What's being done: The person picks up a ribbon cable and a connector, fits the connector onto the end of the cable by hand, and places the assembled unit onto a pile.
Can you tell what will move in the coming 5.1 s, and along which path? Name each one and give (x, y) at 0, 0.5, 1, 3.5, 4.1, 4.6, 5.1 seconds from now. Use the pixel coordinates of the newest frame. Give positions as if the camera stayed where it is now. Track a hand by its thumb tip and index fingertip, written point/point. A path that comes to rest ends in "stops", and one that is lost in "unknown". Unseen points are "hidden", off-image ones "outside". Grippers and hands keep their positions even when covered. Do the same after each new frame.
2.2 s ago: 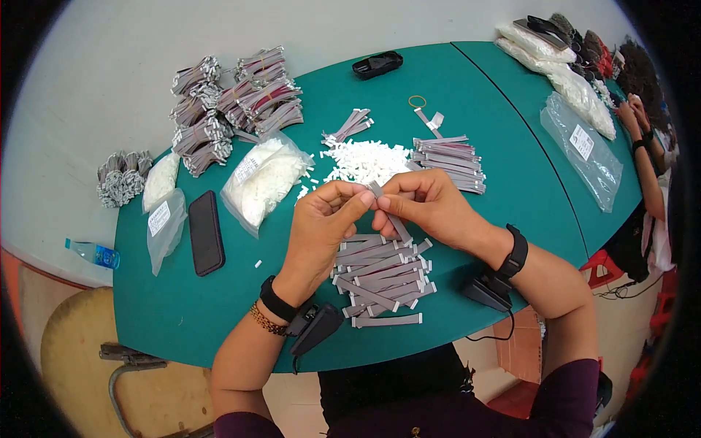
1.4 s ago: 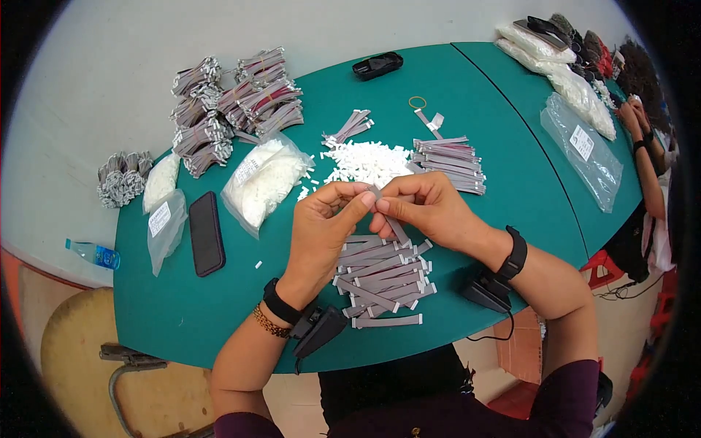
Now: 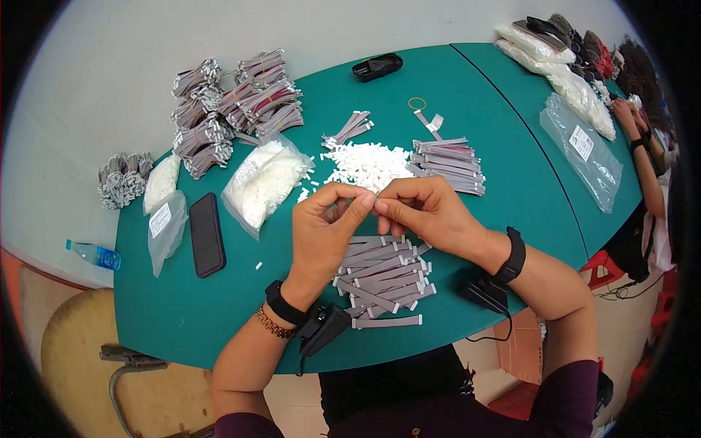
grey ribbon cable: (389, 209) (395, 199) (401, 195) (396, 203) (388, 209) stops
small white connector: hidden (361, 198) (328, 225) (372, 202) (372, 209) stops
left hand: (368, 200)/(369, 198) (358, 199)/(358, 195) (324, 221)/(324, 217) (362, 206)/(367, 201) (362, 207)/(374, 200) stops
right hand: (379, 207)/(374, 216) (380, 201)/(375, 212) (378, 202)/(373, 213) (386, 210)/(385, 221) (384, 215)/(383, 225) stops

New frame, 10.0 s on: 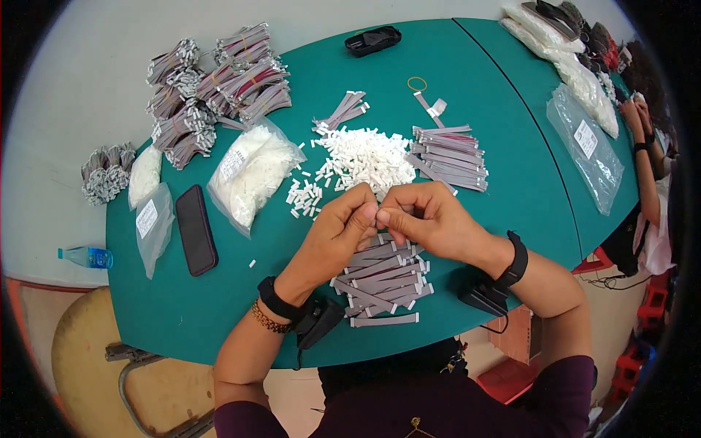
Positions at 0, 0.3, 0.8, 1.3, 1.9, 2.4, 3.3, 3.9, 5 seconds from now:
grey ribbon cable: (386, 212) (375, 205) (367, 207) (372, 242) stops
small white connector: hidden hidden (351, 206) (340, 255) stops
grey ribbon cable: hidden hidden hidden hidden hidden (439, 156) (408, 163) (391, 180) (395, 200)
small white connector: hidden hidden hidden hidden hidden hidden hidden (364, 179) (378, 185)
left hand: (377, 208)/(374, 225) (364, 196)/(361, 217) (353, 193)/(343, 211) (359, 198)/(356, 203) (379, 218)/(381, 206) (380, 216)/(379, 203) (375, 193)/(377, 183) (366, 179)/(366, 170) (374, 191)/(376, 183)

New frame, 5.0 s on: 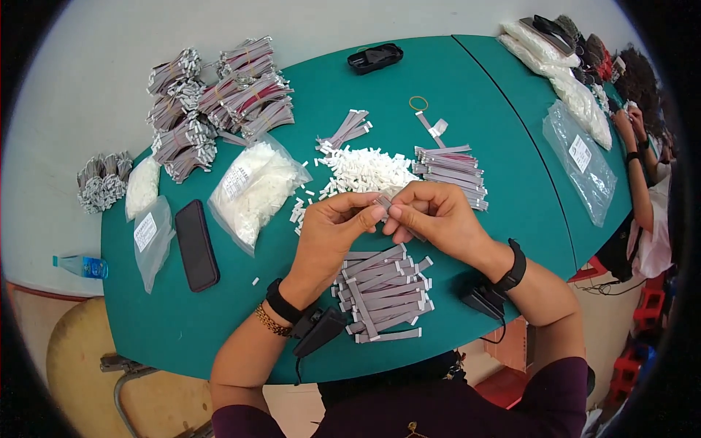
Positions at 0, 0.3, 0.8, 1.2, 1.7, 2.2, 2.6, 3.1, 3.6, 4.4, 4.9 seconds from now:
grey ribbon cable: (399, 220) (400, 222) (400, 228) (400, 229) (397, 216) (397, 215) (395, 212) (394, 209) (395, 205) stops
left hand: (379, 211)/(380, 203) (380, 213)/(381, 207) (377, 212)/(380, 207) (379, 212)/(381, 205) (379, 211)/(382, 208) (377, 209)/(381, 208) (376, 208)/(381, 209) (377, 208)/(382, 207) (367, 201)/(375, 190) (378, 217)/(383, 207) (370, 209)/(373, 207)

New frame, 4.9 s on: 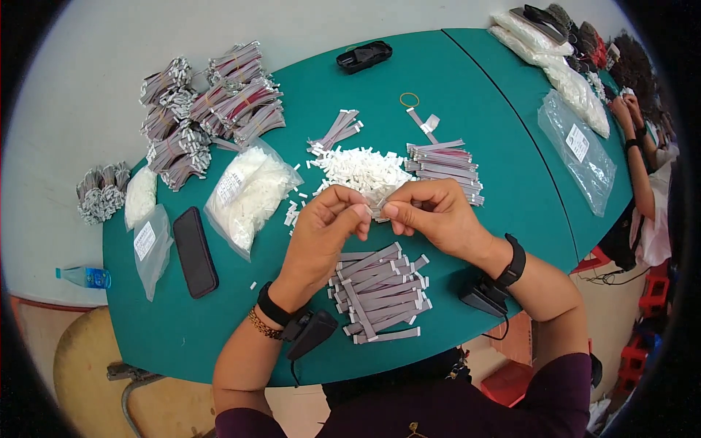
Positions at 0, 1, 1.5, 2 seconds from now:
left hand: (363, 209)/(366, 207) (366, 213)/(365, 215) (371, 217)/(373, 217) (376, 220)/(374, 218)

